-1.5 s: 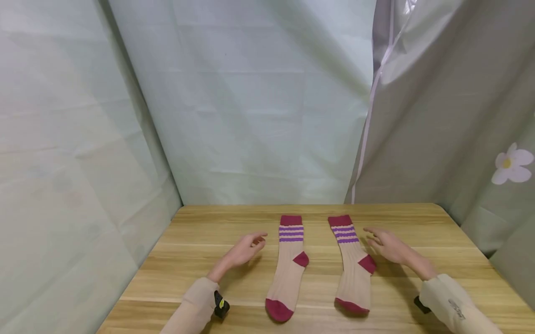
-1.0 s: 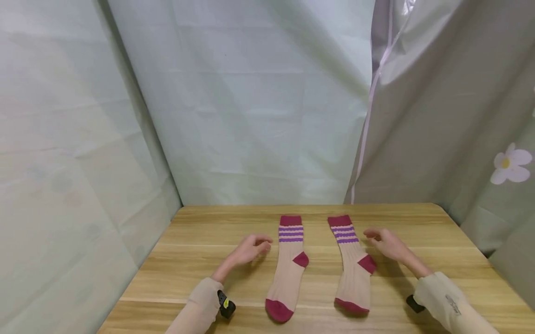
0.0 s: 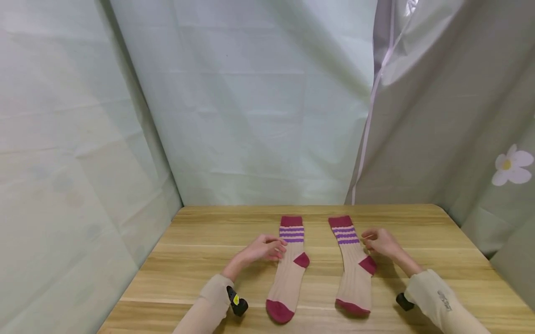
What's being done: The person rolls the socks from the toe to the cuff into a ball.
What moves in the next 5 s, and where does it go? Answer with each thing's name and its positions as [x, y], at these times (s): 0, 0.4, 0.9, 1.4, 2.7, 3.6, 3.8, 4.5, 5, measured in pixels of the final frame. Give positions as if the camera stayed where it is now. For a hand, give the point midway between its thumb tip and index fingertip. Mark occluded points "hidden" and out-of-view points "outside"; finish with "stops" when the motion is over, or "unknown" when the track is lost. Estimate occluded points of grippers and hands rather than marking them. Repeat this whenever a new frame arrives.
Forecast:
left hand: [275, 246] [281, 247] [290, 251] [303, 253] [331, 266] [342, 270] [342, 271] [343, 281] [342, 291]
right hand: [356, 241] [356, 242] [354, 244] [353, 244] [350, 246] [349, 242] [348, 242] [346, 239] [344, 236]

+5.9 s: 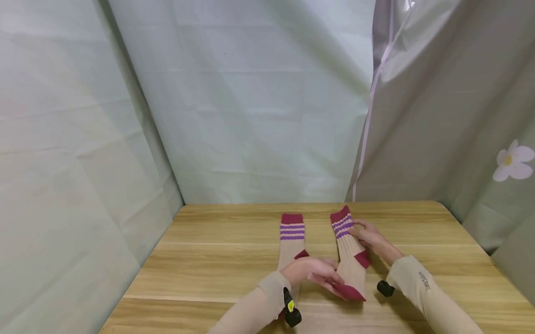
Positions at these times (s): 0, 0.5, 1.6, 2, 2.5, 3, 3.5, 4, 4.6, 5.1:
beige sock with maroon trim and purple stripes: [350, 256] [348, 256] [341, 256] [338, 257] [335, 256] [329, 257] [325, 257] [320, 259] [313, 259] [308, 259]
left hand: [338, 285] [334, 283] [324, 285] [320, 286] [313, 286] [305, 288] [300, 289] [293, 289] [283, 292] [277, 294]
right hand: [341, 227] [339, 226] [336, 218] [334, 220] [330, 220] [325, 219] [322, 220] [318, 220] [313, 221] [306, 220]

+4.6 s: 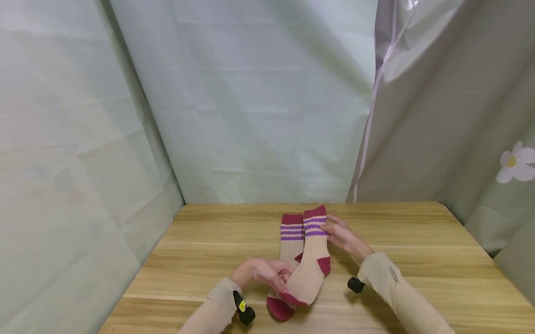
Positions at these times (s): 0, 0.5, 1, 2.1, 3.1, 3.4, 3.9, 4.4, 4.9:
beige sock with maroon trim and purple stripes: [313, 260] [308, 260] [302, 260] [294, 259] [292, 261] stops
left hand: [283, 293] [277, 295] [273, 297] [267, 297] [264, 298] [263, 298] [262, 290] stops
right hand: [314, 221] [307, 220] [301, 221] [292, 218] [290, 225] [290, 227] [293, 225] [294, 228] [288, 239]

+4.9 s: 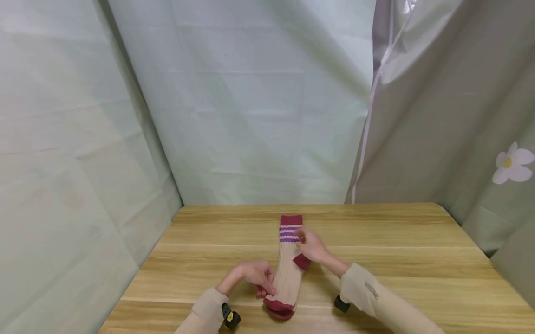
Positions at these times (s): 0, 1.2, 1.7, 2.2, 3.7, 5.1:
beige sock with maroon trim and purple stripes: [281, 315] [281, 315] [281, 315] [290, 268] stops
left hand: [263, 294] [271, 293] [271, 297] [268, 316] [270, 309] [269, 308]
right hand: [287, 240] [279, 277] [275, 294] [274, 314] [273, 306] [284, 308]

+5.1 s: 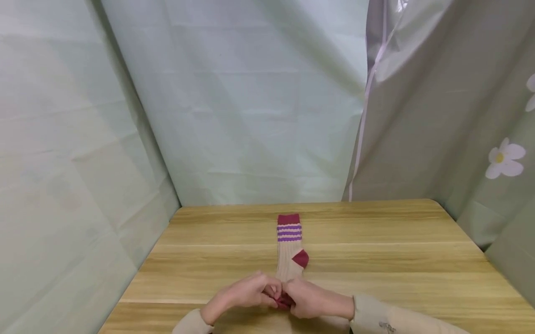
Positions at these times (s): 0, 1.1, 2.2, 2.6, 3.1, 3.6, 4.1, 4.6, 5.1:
left hand: [269, 306] [269, 299] [269, 304] [272, 301] [272, 294] [272, 290] [271, 289] [273, 286] [276, 287]
right hand: [283, 306] [275, 300] [277, 304] [277, 301] [281, 295] [280, 291] [281, 297] [282, 295] [282, 292]

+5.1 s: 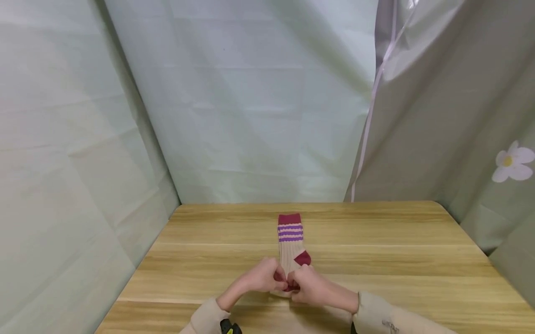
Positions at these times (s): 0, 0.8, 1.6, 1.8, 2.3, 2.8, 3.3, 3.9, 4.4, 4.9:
beige sock with maroon trim and purple stripes: [292, 258] [291, 256] [292, 253] [292, 253] [292, 252] [291, 250] stops
beige sock with maroon trim and purple stripes: [291, 260] [291, 258] [291, 255] [291, 255] [291, 254] [291, 252] stops
left hand: [278, 289] [279, 291] [278, 285] [279, 281] [278, 277] [278, 274] [281, 276] [278, 279] [279, 276] [278, 270]
right hand: [283, 295] [285, 290] [283, 286] [282, 286] [282, 281] [288, 283] [291, 278] [288, 277] [288, 275] [285, 272]

